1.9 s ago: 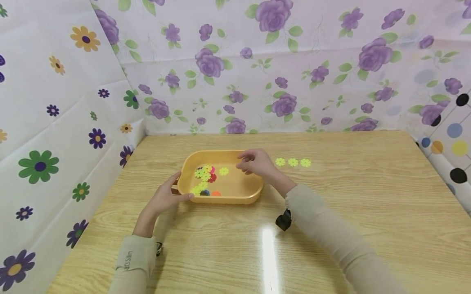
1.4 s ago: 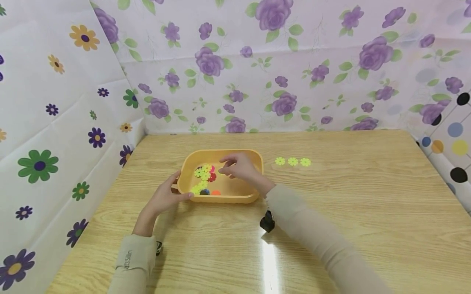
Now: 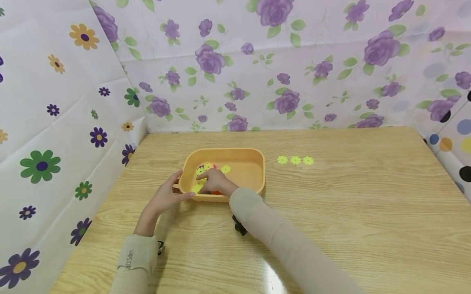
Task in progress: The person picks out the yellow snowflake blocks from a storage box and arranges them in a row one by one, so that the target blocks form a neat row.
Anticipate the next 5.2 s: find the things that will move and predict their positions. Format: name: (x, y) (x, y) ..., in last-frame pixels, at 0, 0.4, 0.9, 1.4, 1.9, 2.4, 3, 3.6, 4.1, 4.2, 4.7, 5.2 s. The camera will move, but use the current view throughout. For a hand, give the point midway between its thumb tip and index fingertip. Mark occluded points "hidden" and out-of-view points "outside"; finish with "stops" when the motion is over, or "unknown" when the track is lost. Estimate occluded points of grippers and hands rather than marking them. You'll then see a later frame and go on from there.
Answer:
yellow snowflake block: (197, 189) (197, 189) (197, 189) (197, 188) (199, 186) (200, 184) (203, 181) (208, 175) (214, 174) (214, 173) (222, 172) (234, 171)
right hand: (196, 185) (196, 185) (195, 187) (196, 187) (200, 182) (199, 180) (203, 178) (208, 173) (214, 170) (215, 169) (221, 169) (232, 167)

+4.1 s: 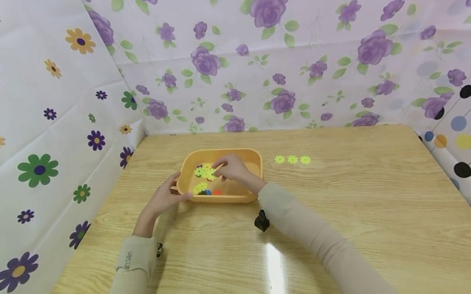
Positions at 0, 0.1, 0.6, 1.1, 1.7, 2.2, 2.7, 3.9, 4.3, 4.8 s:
yellow snowflake block: (210, 175) (211, 174) (219, 173) (230, 171) (247, 169) (263, 166) (280, 163) (312, 159) (318, 160) (320, 159)
right hand: (211, 170) (212, 170) (219, 169) (229, 168) (245, 165) (261, 163) (279, 159) (310, 155) (315, 157) (318, 157)

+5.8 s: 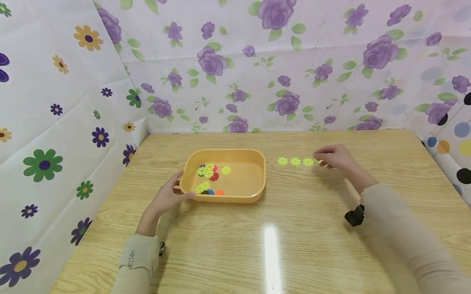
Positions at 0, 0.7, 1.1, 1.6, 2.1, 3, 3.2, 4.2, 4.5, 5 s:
right hand: (309, 153) (285, 155) (268, 158) (245, 163) (223, 169) (200, 180) (198, 183) (198, 186) (200, 186) (204, 181)

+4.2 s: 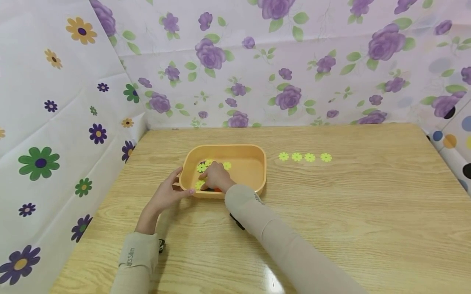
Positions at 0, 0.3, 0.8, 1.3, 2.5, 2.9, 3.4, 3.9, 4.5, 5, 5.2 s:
yellow snowflake block: (200, 185) (201, 184) (204, 179) (204, 176) (207, 173) (208, 173) (212, 173) (223, 170) (239, 166) (254, 162) (260, 161)
right hand: (198, 183) (200, 183) (204, 178) (203, 175) (209, 171) (210, 170) (215, 169) (224, 167) (240, 162) (254, 159) (260, 157)

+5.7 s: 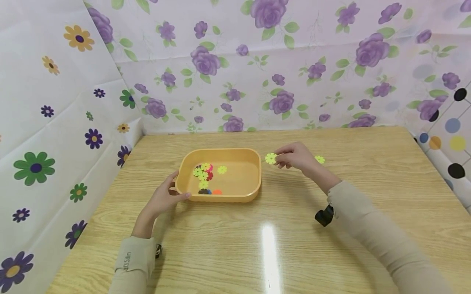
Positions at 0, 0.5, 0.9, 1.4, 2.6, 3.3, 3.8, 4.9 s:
yellow snowflake block: (271, 158) (285, 157) (299, 155) (317, 153) (332, 158) stops
right hand: (271, 155) (286, 153) (299, 152) (316, 151) (327, 153) (281, 156) (244, 160) (218, 165)

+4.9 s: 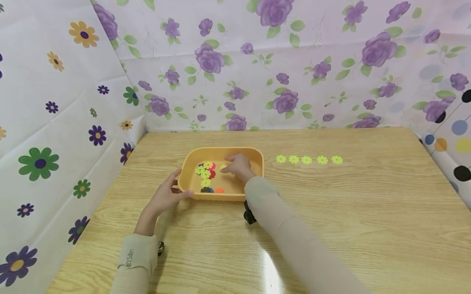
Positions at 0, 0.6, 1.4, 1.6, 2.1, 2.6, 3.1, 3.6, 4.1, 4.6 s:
yellow snowflake block: (224, 167) (224, 168) (224, 171) (222, 170) (224, 168) (231, 167) (243, 168) (263, 168) (282, 166) (308, 161)
right hand: (221, 164) (222, 166) (222, 169) (222, 169) (223, 165) (230, 164) (242, 165) (262, 164) (280, 161) (305, 155)

